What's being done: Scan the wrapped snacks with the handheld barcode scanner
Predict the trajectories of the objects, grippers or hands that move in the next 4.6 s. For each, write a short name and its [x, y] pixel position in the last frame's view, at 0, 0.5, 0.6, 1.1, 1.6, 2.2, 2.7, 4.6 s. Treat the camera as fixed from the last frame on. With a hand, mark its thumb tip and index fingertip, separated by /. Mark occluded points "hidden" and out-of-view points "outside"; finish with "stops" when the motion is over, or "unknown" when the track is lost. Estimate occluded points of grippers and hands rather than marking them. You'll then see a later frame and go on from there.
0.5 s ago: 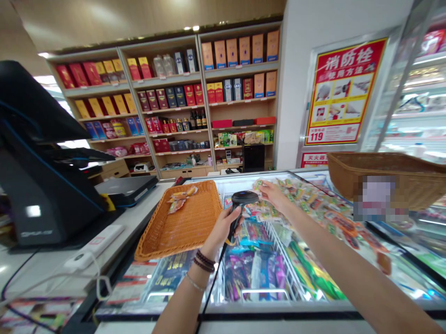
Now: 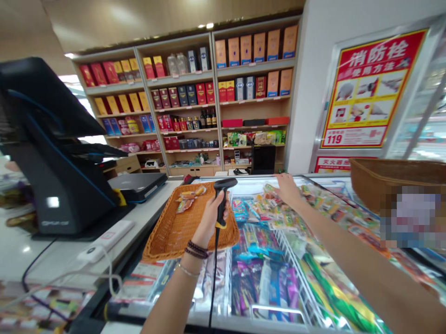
black and yellow barcode scanner: [222, 195] [166, 199] [168, 202] [176, 211] [180, 205] [221, 210] [231, 216] [168, 208]
small green-yellow wrapped snack: hidden hidden hidden [197, 197] [204, 200] [244, 191] [251, 191] hidden
left hand: [228, 189]/[228, 197] [171, 189]/[172, 203] [174, 192]/[173, 206] [181, 201]/[179, 214] [186, 198]/[186, 209] [227, 210]/[227, 217] [237, 216]/[231, 227] [174, 199]/[173, 212]
right hand: [274, 187]/[271, 178] [222, 181]/[217, 176] [211, 186]/[202, 183] [203, 196]/[200, 198] [199, 208]/[201, 204] [241, 195]/[244, 190] [250, 194]/[251, 189] [189, 216]/[190, 215]

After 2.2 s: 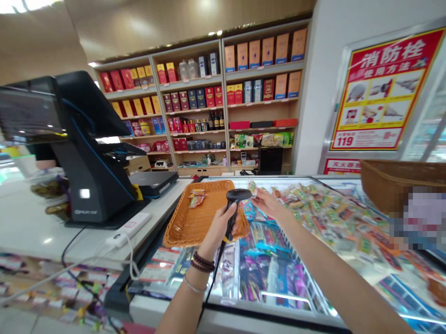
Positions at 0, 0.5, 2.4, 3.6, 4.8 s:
black and yellow barcode scanner: [234, 203] [243, 208] [184, 201] [242, 199] [180, 207]
small reddish wrapped snack: hidden hidden [200, 202] [261, 194] hidden
left hand: [241, 202]/[238, 210] [249, 207]/[243, 219] [190, 193]/[188, 206] [249, 196]/[245, 206] [183, 196]/[185, 208]
right hand: [251, 192]/[254, 188] [259, 192]/[260, 187] [201, 211]/[201, 210] [258, 192]/[258, 192] [197, 207]/[188, 203]

